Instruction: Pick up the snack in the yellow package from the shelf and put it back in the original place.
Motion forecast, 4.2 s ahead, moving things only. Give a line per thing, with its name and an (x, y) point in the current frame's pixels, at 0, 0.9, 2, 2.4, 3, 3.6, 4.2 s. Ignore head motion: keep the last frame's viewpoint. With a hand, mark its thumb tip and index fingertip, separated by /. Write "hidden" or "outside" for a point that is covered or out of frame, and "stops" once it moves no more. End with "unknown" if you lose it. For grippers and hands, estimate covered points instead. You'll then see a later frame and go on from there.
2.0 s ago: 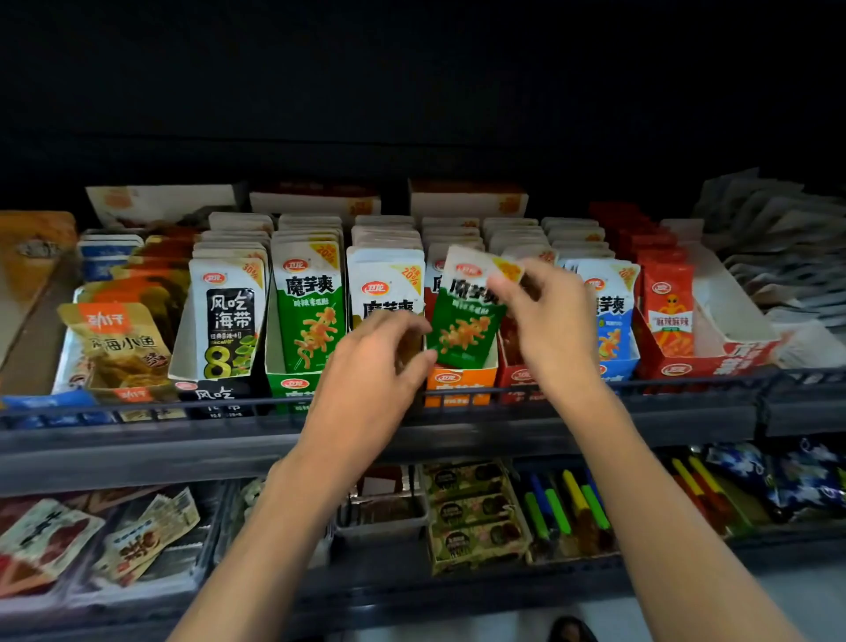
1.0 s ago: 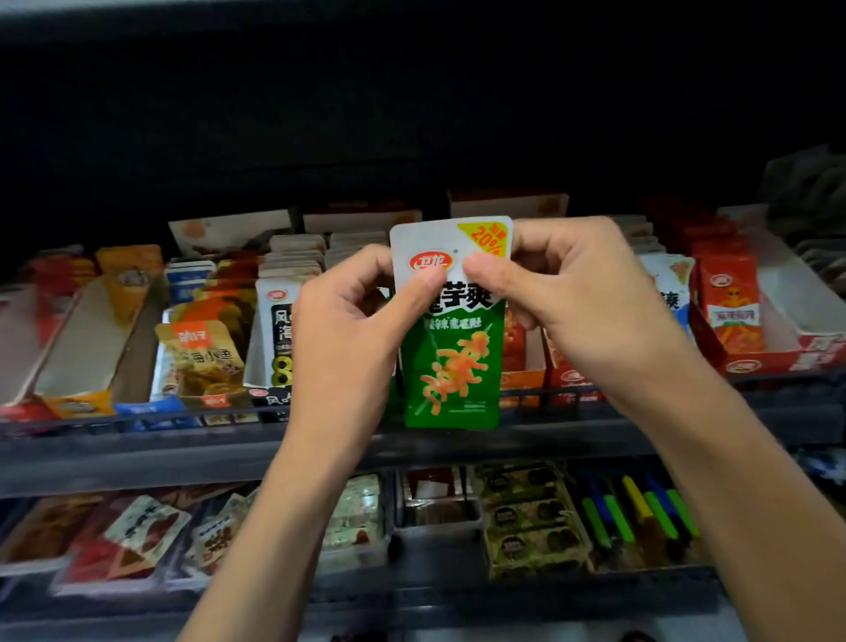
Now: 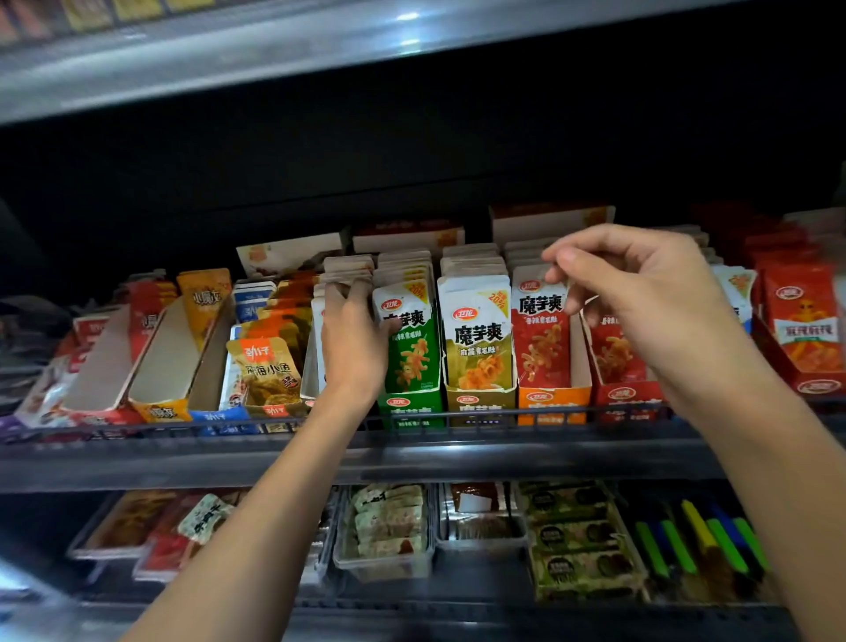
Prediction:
red konjac snack packet: (542, 327) (542, 327) (546, 327) (594, 328) (666, 354) (671, 323) (627, 330)
left hand: (398, 317)/(376, 290) (545, 391)/(543, 378) (531, 394)/(532, 368) (572, 347)/(561, 321) (610, 369)/(628, 355) (600, 397)/(606, 353) (608, 410)/(612, 362)
right hand: (568, 249)/(545, 252) (555, 298)/(543, 249) (567, 269)/(567, 264) (606, 220)/(600, 213) (648, 246)/(642, 266) (674, 289)/(687, 269) (619, 317)/(629, 265)

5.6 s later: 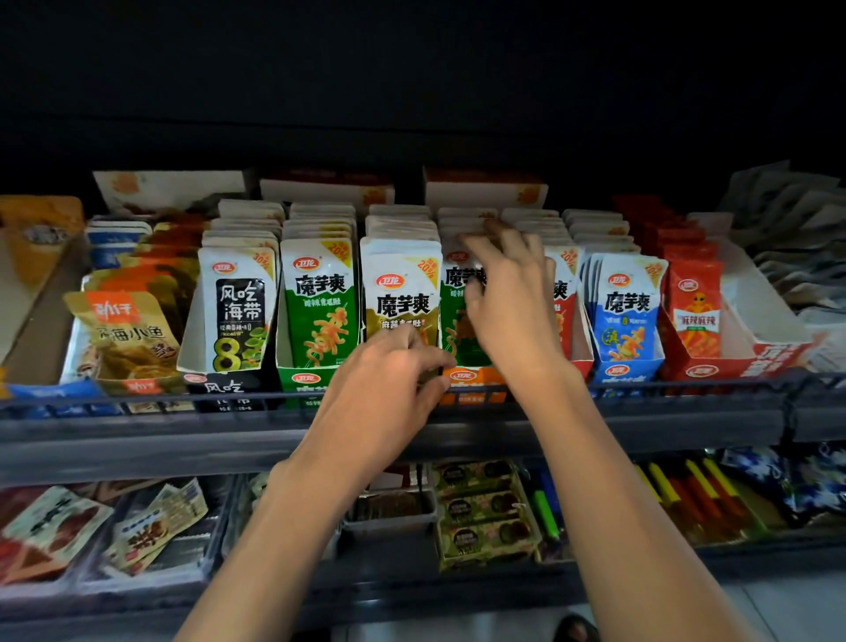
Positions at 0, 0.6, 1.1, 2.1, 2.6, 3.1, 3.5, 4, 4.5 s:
green konjac snack packet: (465, 307) (492, 294) (531, 318) (320, 293) (321, 304) (324, 310) stops
green konjac snack packet: hidden hidden hidden (467, 295) (467, 295) (467, 295) (467, 295) (489, 289) (504, 335)
left hand: (453, 374)/(459, 349) (460, 341)/(448, 297) (508, 383)/(515, 355) (317, 289)/(306, 274) (312, 305)/(260, 247) (459, 375)/(459, 348) (457, 371)/(461, 349) (449, 352)/(454, 334) (493, 367)/(492, 369)
right hand: (477, 276)/(469, 230) (516, 237)/(506, 230) (538, 192)/(520, 185) (482, 195)/(469, 172) (470, 246)/(460, 223) (478, 281)/(474, 223) (468, 273)/(472, 227) (507, 227)/(512, 237) (543, 217)/(540, 268)

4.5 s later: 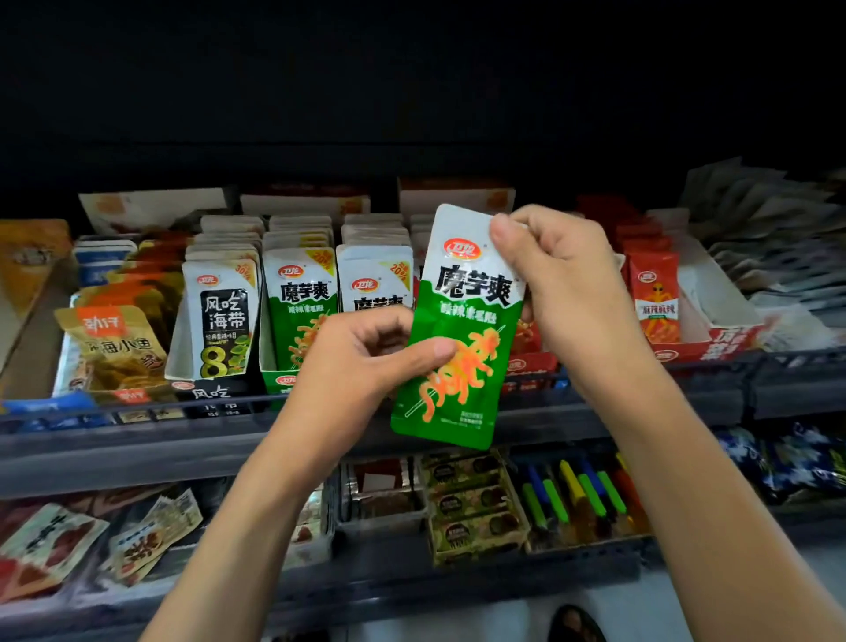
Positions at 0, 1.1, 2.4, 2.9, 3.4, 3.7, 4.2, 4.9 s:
green konjac snack packet: (461, 327) (288, 256) (310, 311) (300, 311) stops
red konjac snack packet: hidden (441, 294) (441, 294) (441, 294) (441, 294) (441, 294) (442, 296) (520, 330)
left hand: (452, 356)/(451, 358) (265, 243)/(269, 235) (339, 280)/(319, 253) (431, 357)/(429, 352) (433, 352)/(433, 344) (434, 353)/(434, 344) (435, 353)/(434, 341) (468, 319)/(480, 313)
right hand: (491, 220)/(492, 265) (522, 188)/(493, 184) (477, 246)/(463, 246) (451, 274)/(440, 230) (437, 277)/(425, 230) (442, 279)/(426, 230) (450, 251)/(434, 242) (544, 201)/(525, 220)

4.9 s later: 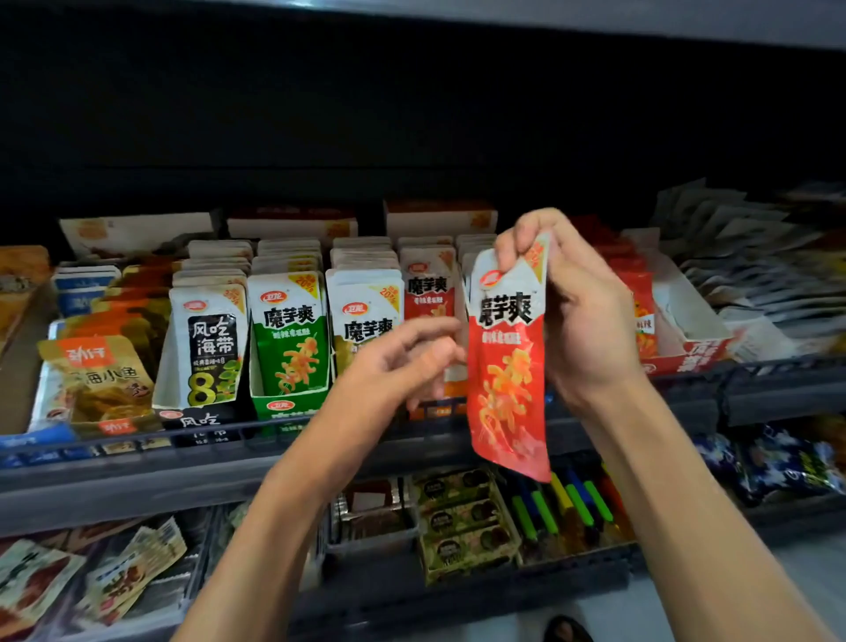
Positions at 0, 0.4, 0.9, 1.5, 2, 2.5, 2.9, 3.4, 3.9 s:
red konjac snack packet: (509, 355) (469, 347) (508, 327) (509, 290) (505, 322) (513, 333) stops
red konjac snack packet: (431, 302) (431, 302) (431, 302) (431, 302) (431, 302) (431, 302) (431, 302) (429, 313) (476, 301)
left hand: (460, 346)/(470, 338) (471, 371)/(471, 354) (501, 287)/(500, 288) (497, 263)/(493, 262) (493, 304)/(475, 301) (438, 352)/(431, 351) (422, 367)/(420, 368) (418, 372)/(422, 372) (436, 335)/(413, 305)
right hand: (529, 234)/(512, 252) (479, 295)/(477, 277) (539, 281)/(534, 268) (628, 278)/(628, 260) (628, 279)/(621, 263) (561, 301)/(549, 290) (437, 289)/(426, 245) (441, 281)/(431, 257) (490, 244)/(492, 252)

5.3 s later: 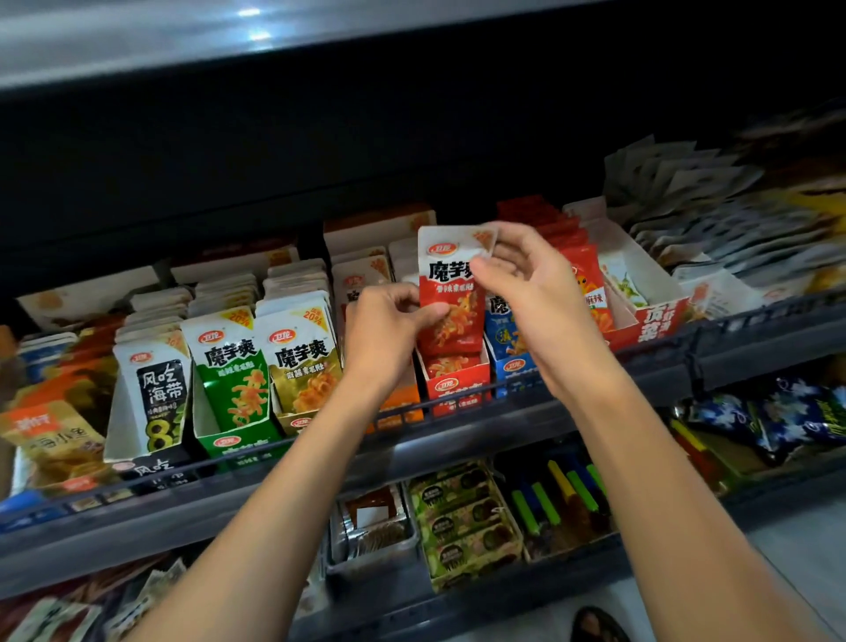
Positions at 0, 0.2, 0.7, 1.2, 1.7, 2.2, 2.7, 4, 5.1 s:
red konjac snack packet: (453, 291) (446, 319) (442, 325) (436, 330) (436, 330) (436, 330) (436, 330) hidden hidden
red konjac snack packet: (365, 302) (365, 302) (365, 302) (365, 302) (365, 302) (369, 325) (358, 302) (435, 277) (441, 327)
left hand: (447, 306)/(440, 307) (440, 325)/(413, 309) (428, 338)/(406, 326) (354, 390)/(352, 386) (352, 394)/(361, 382) (353, 394)/(360, 382) (352, 394)/(359, 383) (429, 294)/(427, 290) (389, 334)/(386, 335)
right hand: (472, 265)/(476, 234) (447, 295)/(461, 248) (448, 308)/(442, 272) (402, 338)/(388, 318) (379, 292)/(362, 263) (374, 283)/(365, 260) (359, 256)/(348, 248) (475, 259)/(472, 251) (465, 327)/(456, 321)

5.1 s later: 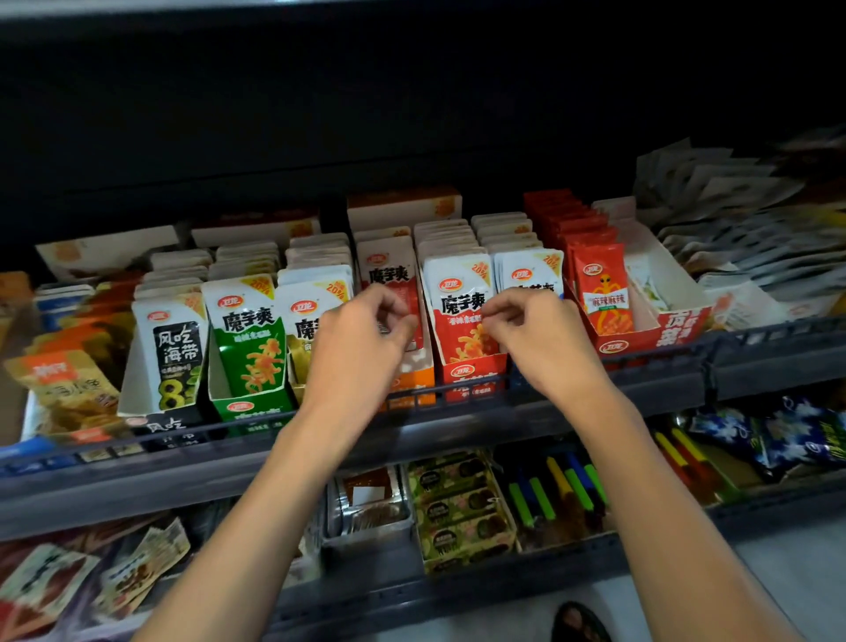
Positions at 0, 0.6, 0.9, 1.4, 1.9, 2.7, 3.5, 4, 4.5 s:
red konjac snack packet: (464, 312) (446, 312) (446, 312) (446, 312) hidden hidden hidden hidden hidden
red konjac snack packet: (391, 293) (391, 293) (382, 299) (383, 279) (379, 354) (432, 307) (468, 311) stops
left hand: (412, 315)/(409, 315) (360, 361)/(358, 356) (358, 357)/(356, 359) (331, 309)/(335, 292) (385, 342)/(359, 339) (434, 306)/(425, 296) (467, 326)/(438, 304) (457, 340)/(428, 312) (452, 375)/(455, 346)
right hand: (487, 315)/(478, 308) (400, 272)/(375, 233) (388, 267)/(370, 239) (412, 198)/(410, 207) (394, 274)/(386, 228) (464, 244)/(466, 225) (499, 312)/(497, 300) (497, 339)/(493, 320) (504, 353)/(495, 339)

